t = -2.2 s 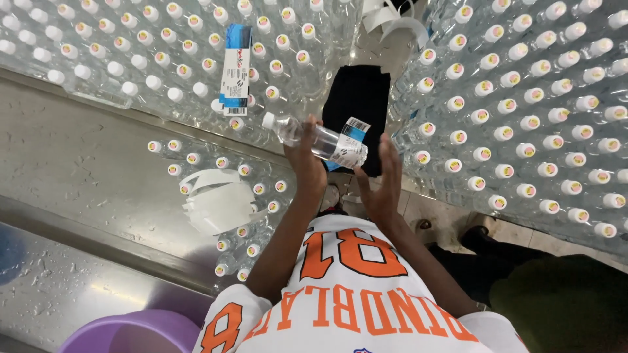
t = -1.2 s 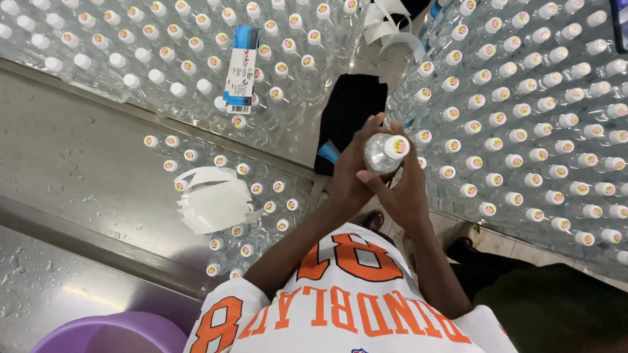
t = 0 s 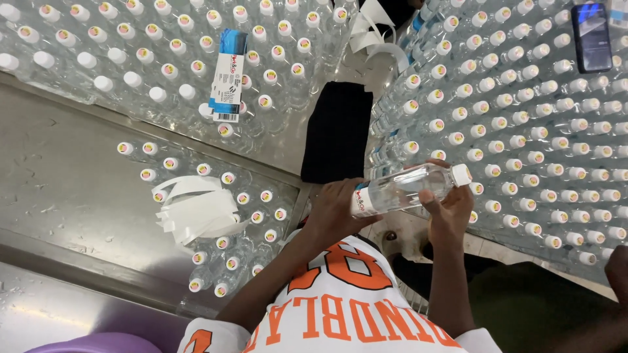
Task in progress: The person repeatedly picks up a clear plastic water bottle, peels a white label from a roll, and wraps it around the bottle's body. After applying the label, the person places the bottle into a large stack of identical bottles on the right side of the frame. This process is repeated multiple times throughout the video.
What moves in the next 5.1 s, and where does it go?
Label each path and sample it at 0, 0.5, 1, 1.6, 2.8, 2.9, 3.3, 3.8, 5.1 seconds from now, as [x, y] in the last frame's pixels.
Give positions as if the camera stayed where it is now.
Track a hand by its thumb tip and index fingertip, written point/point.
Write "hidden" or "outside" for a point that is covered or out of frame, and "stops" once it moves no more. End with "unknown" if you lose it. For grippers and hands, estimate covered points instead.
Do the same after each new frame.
clear plastic water bottle: [407, 189] [417, 31] hidden hidden hidden hidden hidden hidden hidden
clear plastic water bottle: [332, 41] [332, 41] [332, 41] [330, 43] [338, 145] [331, 147] [341, 148] [316, 150] [338, 139]
blue and white bottle label: [362, 201] [394, 56] hidden hidden hidden hidden hidden hidden hidden
blue and white bottle label: [229, 76] [229, 76] [229, 76] [230, 76] [251, 109] [265, 120] [299, 128] [285, 124] [337, 156]
left hand: [377, 218]/[363, 181] [304, 197]/[290, 171] [291, 199]/[284, 180] [236, 127]/[225, 103] [213, 150]/[209, 143] [223, 154]/[220, 148] [261, 157]/[258, 148] [250, 154]/[245, 144] [324, 163]/[319, 153]
right hand: [415, 193]/[430, 160] [409, 32]/outside [407, 75]/[406, 53] [302, 96]/[309, 69] [342, 136]/[346, 134] [332, 142]/[343, 134] [331, 145]/[349, 137] [308, 154]/[328, 132] [332, 166]/[335, 144]

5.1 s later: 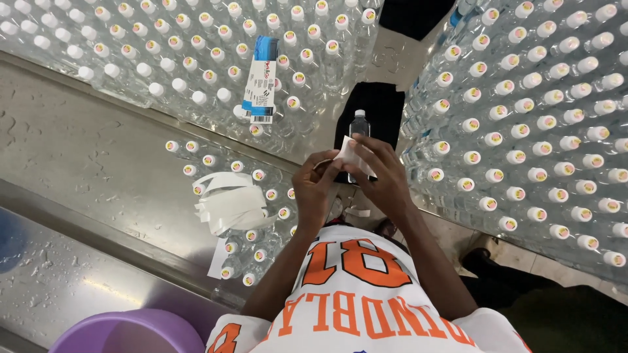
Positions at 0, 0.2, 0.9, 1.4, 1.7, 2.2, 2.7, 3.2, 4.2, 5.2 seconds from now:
blue and white bottle label: [351, 155] [358, 161] [387, 188] [389, 188] [392, 177] [416, 157] [414, 171] [412, 181] [436, 185] [387, 186]
left hand: [340, 161]/[335, 152] [344, 164]/[338, 156] [367, 164]/[365, 157] [383, 171]/[375, 150] [390, 168]/[380, 143] [381, 166]/[372, 158] [396, 179]/[395, 172] [400, 178]/[398, 175] [419, 176]/[416, 168] [390, 176]/[383, 152]
right hand: [347, 164]/[351, 143] [351, 169]/[353, 150] [388, 164]/[384, 151] [396, 163]/[392, 158] [416, 159]/[413, 155] [439, 166]/[473, 156] [407, 184]/[419, 163] [407, 189]/[415, 174] [424, 178]/[425, 168] [409, 177]/[408, 172]

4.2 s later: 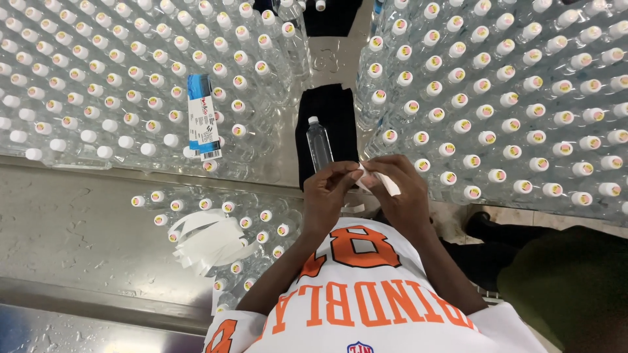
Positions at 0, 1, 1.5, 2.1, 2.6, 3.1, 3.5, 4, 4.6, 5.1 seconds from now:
blue and white bottle label: [379, 178] [334, 191] [334, 172] [335, 180] [357, 164] [312, 162] [310, 164] [319, 169] stops
white backing paper strip: hidden hidden hidden [306, 186] [191, 240] [183, 236] hidden hidden hidden hidden
left hand: [361, 173]/[357, 166] [334, 181]/[320, 160] [327, 183]/[331, 171] [297, 178]/[310, 178] [164, 251]/[159, 252] [322, 173]/[313, 158] [294, 170]/[295, 167] [309, 176]/[307, 173] [313, 173]/[313, 181] [312, 174]/[312, 181]
right hand: [365, 174]/[364, 165] [351, 177]/[352, 171] [352, 176]/[355, 172] [356, 186]/[355, 184] [379, 162]/[376, 162] [330, 160]/[320, 151] [347, 191]/[347, 184] [341, 166]/[343, 171] stops

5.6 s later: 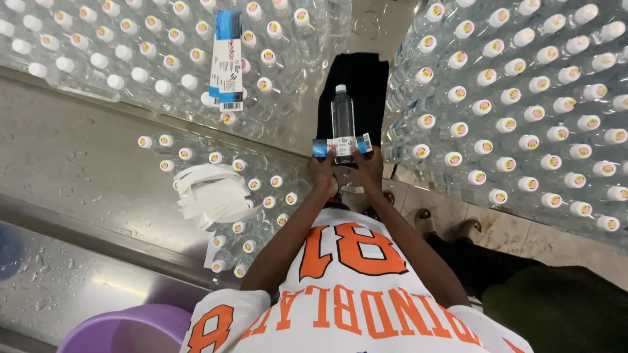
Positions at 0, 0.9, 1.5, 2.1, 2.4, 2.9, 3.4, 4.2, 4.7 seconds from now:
clear plastic water bottle: [343, 126] [318, 147] [336, 144] [372, 143] [370, 145] outside hidden hidden hidden
clear plastic water bottle: [334, 11] [334, 11] [334, 11] [334, 11] [334, 11] [334, 11] [334, 11] [341, 14] [360, 112]
blue and white bottle label: [342, 146] [346, 155] [298, 154] [344, 150] [349, 167] hidden hidden hidden hidden
blue and white bottle label: hidden [227, 63] [227, 63] [227, 63] [227, 63] [227, 63] [225, 60] [215, 61] [276, 108]
left hand: [336, 146]/[333, 154] [328, 128]/[309, 125] [360, 151]/[331, 119] [345, 154]/[336, 131] [367, 182]/[347, 147] [244, 124]/[229, 103] [239, 113]/[230, 96] [216, 108]/[216, 98] [241, 134]/[238, 130]
right hand: [351, 149]/[362, 150] [352, 168]/[363, 145] [339, 165]/[361, 116] [402, 131]/[410, 123] [384, 148]/[395, 106] outside outside [330, 11]/outside [347, 108]/[373, 92]

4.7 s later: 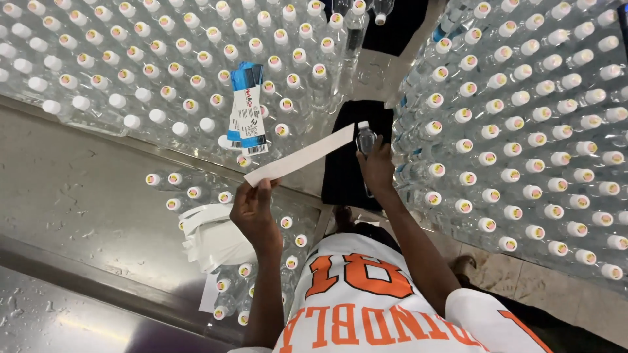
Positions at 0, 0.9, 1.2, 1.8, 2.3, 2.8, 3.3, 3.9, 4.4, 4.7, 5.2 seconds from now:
clear plastic water bottle: [368, 155] [368, 156] [367, 157] [347, 167] stops
blue and white bottle label: [300, 157] [318, 160] [327, 163] [333, 172] [344, 171] [367, 197] [369, 201] [376, 204] [376, 214] [382, 226] [386, 191]
left hand: [264, 181]/[261, 176] [285, 183]/[284, 177] [290, 182]/[289, 176] [301, 188]/[299, 181] [317, 185]/[316, 177] [349, 201]/[347, 192] [357, 200]/[353, 192] [366, 203]/[361, 197] [363, 203]/[361, 198] [365, 203]/[368, 196] [356, 206]/[347, 189]
right hand: [356, 150]/[380, 136] [358, 164]/[371, 157] [361, 169]/[374, 156] [344, 179]/[358, 160] [379, 209]/[364, 195] [356, 205]/[357, 185] [361, 203]/[362, 191] [369, 204]/[367, 191] [369, 207]/[364, 198] [368, 206]/[368, 178] [431, 178]/[439, 173]

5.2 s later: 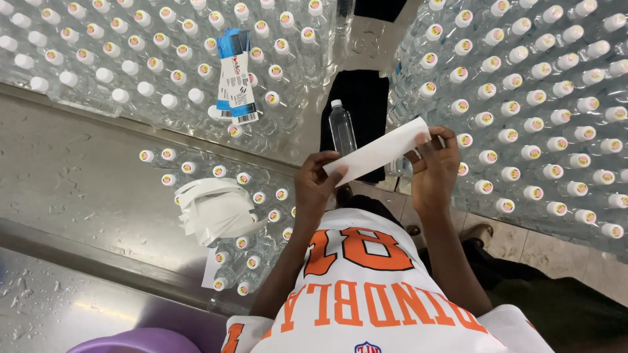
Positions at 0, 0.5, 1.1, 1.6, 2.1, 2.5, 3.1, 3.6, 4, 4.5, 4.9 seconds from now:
blue and white bottle label: [378, 152] [378, 163] [372, 172] [371, 172] [353, 171] [362, 153] [359, 154] [343, 145] [393, 158] [319, 154] [319, 173]
white backing paper strip: hidden hidden hidden hidden hidden hidden hidden [309, 156] [214, 206] [208, 211] [208, 211]
left hand: [348, 168]/[338, 153] [350, 166]/[344, 157] [355, 167]/[352, 159] [355, 163]/[361, 151] [352, 156]/[340, 133] [341, 159]/[339, 151] [345, 166]/[350, 153] [287, 155]/[298, 154] [176, 218]/[179, 213] [273, 180]/[306, 180] [306, 166]/[311, 169]
right hand: [423, 137]/[432, 133] [347, 175]/[353, 149] [357, 172]/[362, 159] [378, 153]/[375, 156] [378, 151]/[377, 143] [385, 145]/[378, 145] [360, 160]/[356, 159] [370, 156]/[364, 158] [431, 146]/[424, 142] [343, 164]/[339, 163] [366, 176]/[359, 174]

